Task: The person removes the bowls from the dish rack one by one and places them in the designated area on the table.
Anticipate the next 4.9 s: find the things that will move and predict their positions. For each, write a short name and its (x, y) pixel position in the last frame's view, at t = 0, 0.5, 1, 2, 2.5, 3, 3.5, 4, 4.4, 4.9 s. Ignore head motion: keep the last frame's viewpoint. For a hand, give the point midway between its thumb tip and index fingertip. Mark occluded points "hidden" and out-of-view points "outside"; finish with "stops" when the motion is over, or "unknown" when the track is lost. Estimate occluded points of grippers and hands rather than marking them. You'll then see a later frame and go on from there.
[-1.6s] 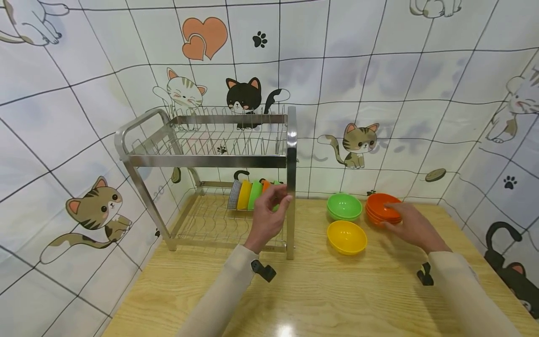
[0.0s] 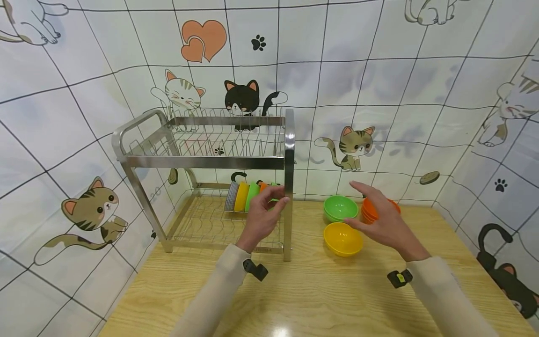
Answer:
left hand: (292, 195) (289, 192) (271, 185) (241, 178) (232, 180) (232, 189) (234, 195) (234, 197) (233, 195) (231, 193)
right hand: (352, 204) (327, 202) (308, 196) (293, 189) (293, 190) stops

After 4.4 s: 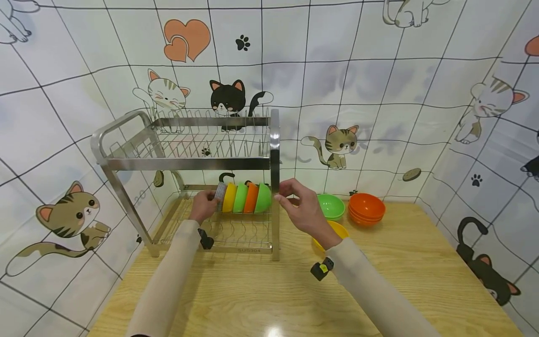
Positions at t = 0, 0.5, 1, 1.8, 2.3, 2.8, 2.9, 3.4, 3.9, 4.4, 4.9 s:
blue patterned ceramic bowl: (221, 196) (219, 193) (219, 190) (215, 186) (213, 183) (214, 183) (215, 184) (218, 191) (224, 200) (235, 212) (255, 229)
left hand: (221, 196) (219, 194) (218, 190) (211, 187) (211, 185) (213, 189) (214, 191) (217, 201) (221, 213) (226, 230) (242, 246)
right hand: (279, 193) (279, 194) (279, 194) (279, 195) (279, 195) (280, 196) (280, 196) (279, 196) (282, 201) (291, 212) (295, 229)

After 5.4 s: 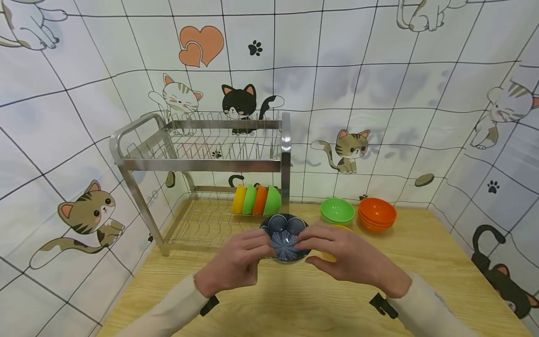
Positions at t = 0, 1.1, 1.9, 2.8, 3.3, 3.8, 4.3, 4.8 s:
blue patterned ceramic bowl: (284, 239) (299, 238) (327, 222) (359, 210) (375, 220) (381, 234) (380, 241) (381, 244)
left hand: (269, 256) (289, 255) (281, 206) (290, 190) stops
right hand: (305, 259) (320, 264) (345, 248) (370, 234) (384, 243) (390, 257) (390, 265) (392, 268)

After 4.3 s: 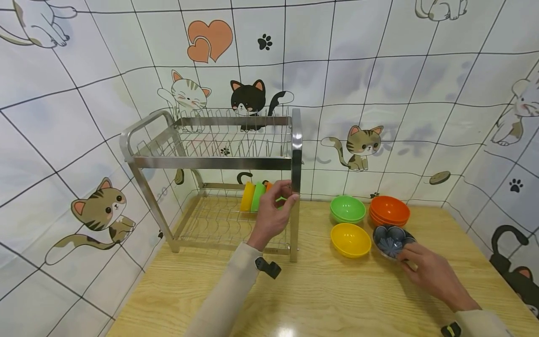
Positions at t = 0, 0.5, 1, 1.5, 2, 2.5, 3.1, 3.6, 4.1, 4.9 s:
left hand: (301, 190) (301, 190) (301, 191) (301, 192) (300, 192) (301, 191) (301, 191) (292, 187) (272, 183) (250, 181)
right hand: (403, 266) (405, 269) (405, 268) (400, 263) (388, 249) (370, 234) (342, 220) (320, 206) (303, 195) (298, 193)

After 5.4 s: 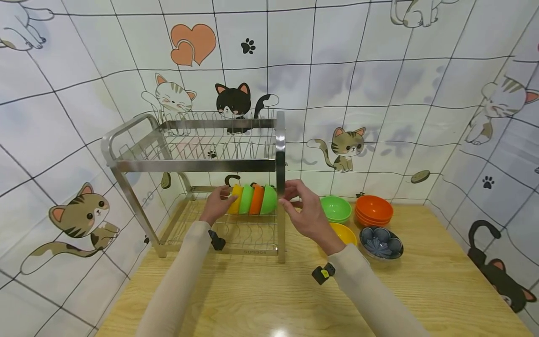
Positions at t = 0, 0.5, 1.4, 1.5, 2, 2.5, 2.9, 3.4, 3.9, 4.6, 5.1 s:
yellow plastic bowl: (236, 199) (236, 199) (234, 198) (234, 197) (234, 196) (231, 193) (229, 188) (228, 185) (228, 185) (232, 193) (239, 205)
left hand: (235, 191) (238, 199) (234, 199) (234, 198) (233, 195) (229, 193) (228, 190) (227, 188) (228, 192) (233, 206) (239, 222)
right hand: (283, 195) (283, 195) (283, 196) (283, 196) (284, 196) (284, 197) (284, 197) (284, 196) (284, 197) (285, 198) (289, 205)

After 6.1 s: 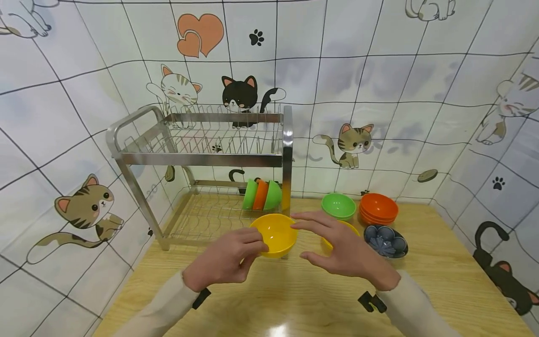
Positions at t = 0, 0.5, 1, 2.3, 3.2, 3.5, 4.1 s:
yellow plastic bowl: (273, 235) (289, 244) (296, 245) (325, 224) (340, 224) (341, 227) (340, 231)
left hand: (266, 254) (280, 264) (287, 265) (279, 201) (289, 194) stops
right hand: (300, 242) (308, 268) (312, 272) (339, 246) (348, 241) (350, 244) (349, 250)

